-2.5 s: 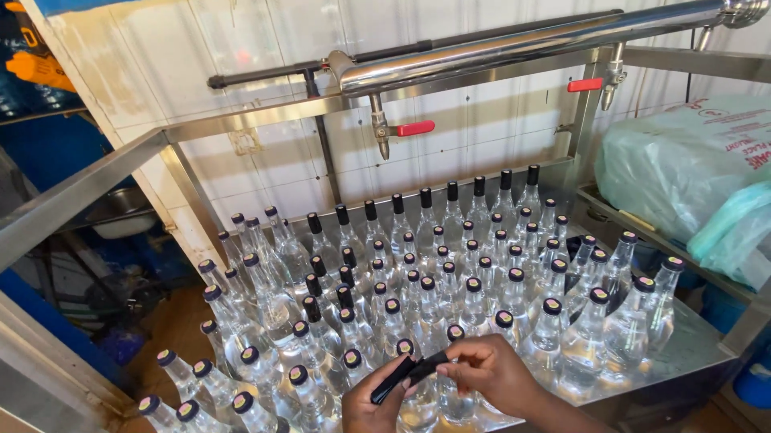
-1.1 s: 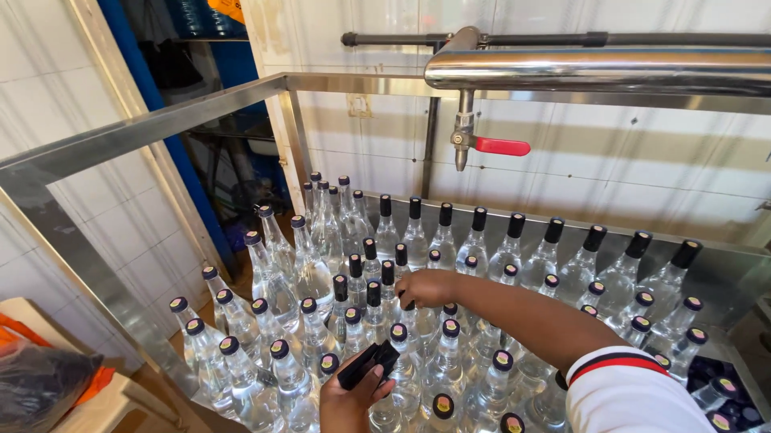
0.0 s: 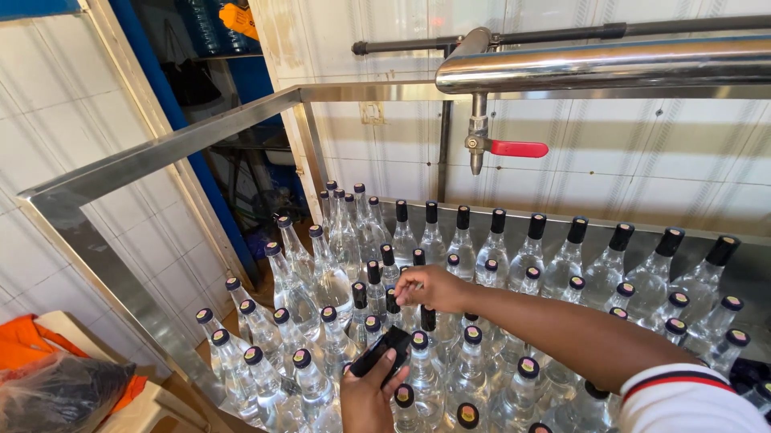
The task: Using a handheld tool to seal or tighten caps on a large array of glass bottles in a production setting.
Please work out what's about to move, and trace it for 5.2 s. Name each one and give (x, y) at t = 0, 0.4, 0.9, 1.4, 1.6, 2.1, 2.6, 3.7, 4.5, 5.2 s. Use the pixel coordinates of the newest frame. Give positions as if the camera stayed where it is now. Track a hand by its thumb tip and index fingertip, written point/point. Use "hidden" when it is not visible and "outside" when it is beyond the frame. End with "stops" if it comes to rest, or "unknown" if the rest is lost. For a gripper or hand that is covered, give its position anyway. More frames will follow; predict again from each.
stack of black shrink sleeves: (381, 354) (388, 336) (378, 346) (371, 343) (379, 346) (373, 349) (375, 355) (392, 355) (428, 414) (409, 361)
black shrink sleeve: hidden hidden (410, 337) (425, 290) (449, 273) (436, 272) (435, 277) (437, 284) stops
black shrink sleeve: hidden hidden hidden hidden hidden hidden hidden hidden outside (459, 308)
left hand: (389, 350)/(381, 348) (399, 339)/(396, 325) (396, 347)/(391, 330) (382, 343)/(375, 325) (387, 346)/(385, 328) (381, 347)/(380, 332) (383, 352)/(380, 339) (412, 357)/(415, 343) (434, 429)/(456, 409) (414, 360)/(415, 361)
right hand: (397, 303)/(397, 297) (408, 317)/(427, 322) (423, 320)/(425, 324) (449, 285)/(430, 290) (459, 268)/(456, 270) (434, 263)/(433, 263) (436, 288)/(429, 276) (409, 370)/(412, 350) outside/(495, 432) (507, 313)/(501, 308)

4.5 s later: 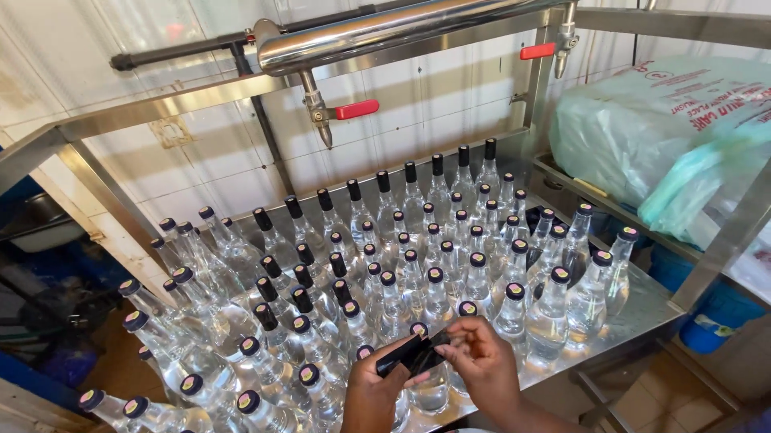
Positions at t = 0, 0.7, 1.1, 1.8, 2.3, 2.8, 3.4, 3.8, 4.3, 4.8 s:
stack of black shrink sleeves: (399, 356) (355, 336) (343, 346) (343, 354) (340, 355) (339, 329) (369, 312) (367, 336) (349, 327) (348, 321)
black shrink sleeve: (431, 351) (393, 251) (341, 232) (329, 244) (337, 240) (348, 233) stops
black shrink sleeve: hidden hidden hidden hidden hidden hidden hidden (390, 317) (386, 247) (366, 277)
left hand: (411, 361)/(416, 338) (360, 331)/(359, 333) (349, 337)/(347, 340) (346, 345)/(340, 345) (347, 348)/(339, 347) (343, 318)/(330, 324) (380, 311)/(366, 306) (377, 336)/(366, 317) (353, 322)/(337, 317) (349, 315)/(350, 327)
right hand: (440, 349)/(448, 333) (409, 249)/(402, 248) (347, 228)/(342, 228) (335, 247)/(326, 250) (331, 260)/(318, 239) (327, 256)/(321, 260) (390, 278)/(382, 287) (401, 298)/(404, 294) (397, 243)/(390, 238) (370, 268)/(363, 268)

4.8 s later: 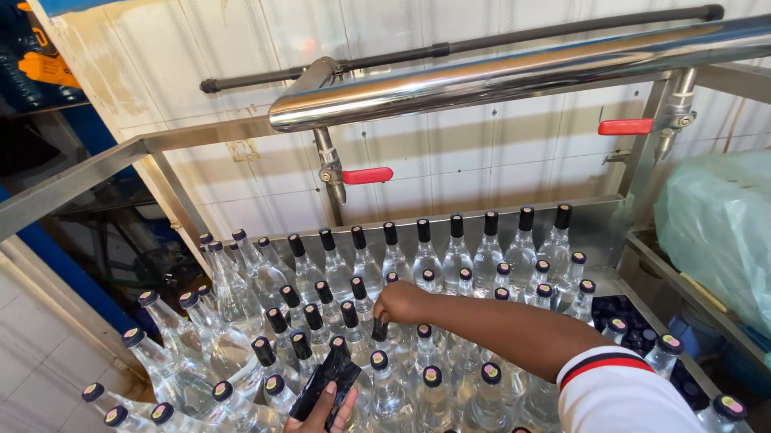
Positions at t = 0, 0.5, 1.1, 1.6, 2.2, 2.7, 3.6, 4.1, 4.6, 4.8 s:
stack of black shrink sleeves: (325, 387) (325, 396) (322, 404) (319, 405) (348, 400) outside outside (347, 432) outside outside
black shrink sleeve: (381, 327) (376, 337) (373, 336) (373, 341) (377, 342) stops
black shrink sleeve: hidden hidden hidden hidden hidden outside outside (401, 299) (380, 310) (380, 315)
left hand: (327, 381)/(325, 394) (332, 390)/outside (331, 399)/outside (329, 400)/outside (356, 401)/(350, 394) outside outside (361, 431)/(366, 415) outside/(358, 423) outside/(366, 424)
right hand: (383, 322)/(377, 320) (384, 341)/(370, 343) (381, 344)/(372, 340) (382, 344)/(379, 346) (367, 359)/(362, 353) outside outside (407, 293)/(401, 290) (363, 308)/(356, 294) (386, 308)/(375, 319)

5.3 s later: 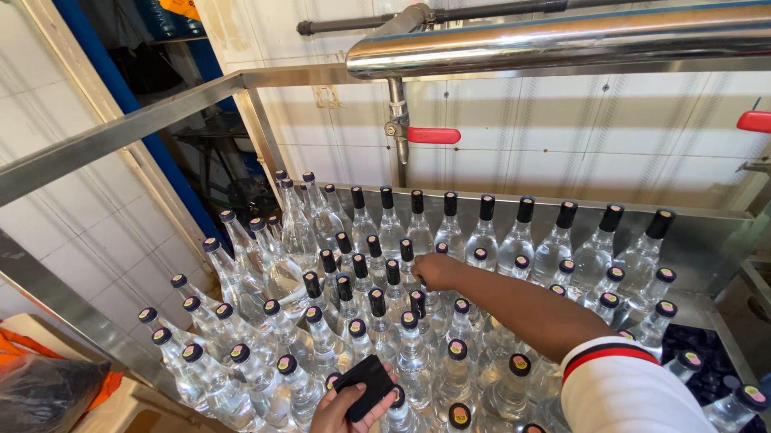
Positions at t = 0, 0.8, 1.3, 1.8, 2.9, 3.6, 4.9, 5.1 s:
stack of black shrink sleeves: (364, 386) (368, 356) (362, 361) (357, 364) (352, 385) (350, 391) outside outside
black shrink sleeve: hidden hidden (392, 353) (446, 249) (439, 247) (437, 253) (443, 252) (443, 252)
left hand: (361, 382)/(373, 372) (377, 357)/(377, 347) (375, 366)/(371, 347) (369, 361)/(369, 347) (363, 379)/(362, 365) (363, 385)/(360, 380) outside outside
right hand: (430, 291)/(425, 282) (384, 344)/(392, 340) (393, 337)/(403, 335) (454, 246)/(449, 243) (444, 250)/(437, 251) (445, 258)/(442, 258) outside outside

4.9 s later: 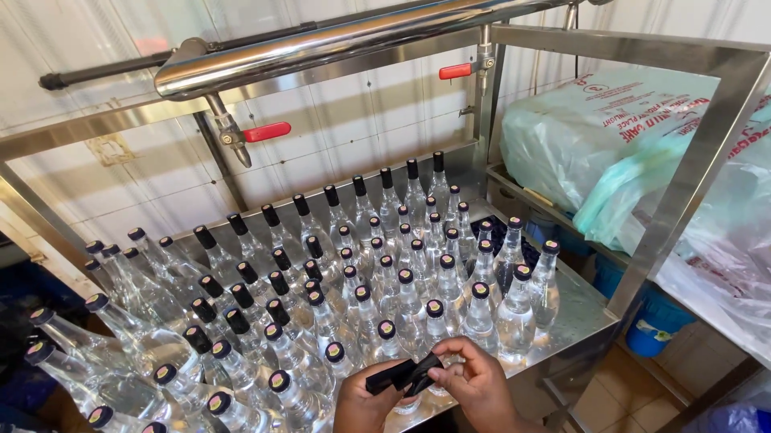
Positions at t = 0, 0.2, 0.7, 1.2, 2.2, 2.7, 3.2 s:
stack of black shrink sleeves: (389, 376) (387, 380) (346, 357) (346, 332) (340, 335) (339, 339) (339, 330)
black shrink sleeve: (422, 373) (419, 383) (400, 291) (348, 267) (347, 286) hidden hidden
left hand: (409, 375)/(409, 361) (405, 386)/(407, 365) (357, 352)/(351, 337) (339, 332)/(344, 321) (341, 330)/(337, 333) (344, 324)/(339, 322) (359, 315)/(344, 311)
right hand: (432, 371)/(436, 356) (431, 372)/(441, 377) (422, 279)/(411, 282) (354, 263)/(344, 259) (352, 288)/(343, 289) (353, 309)/(344, 302) (359, 285)/(362, 288)

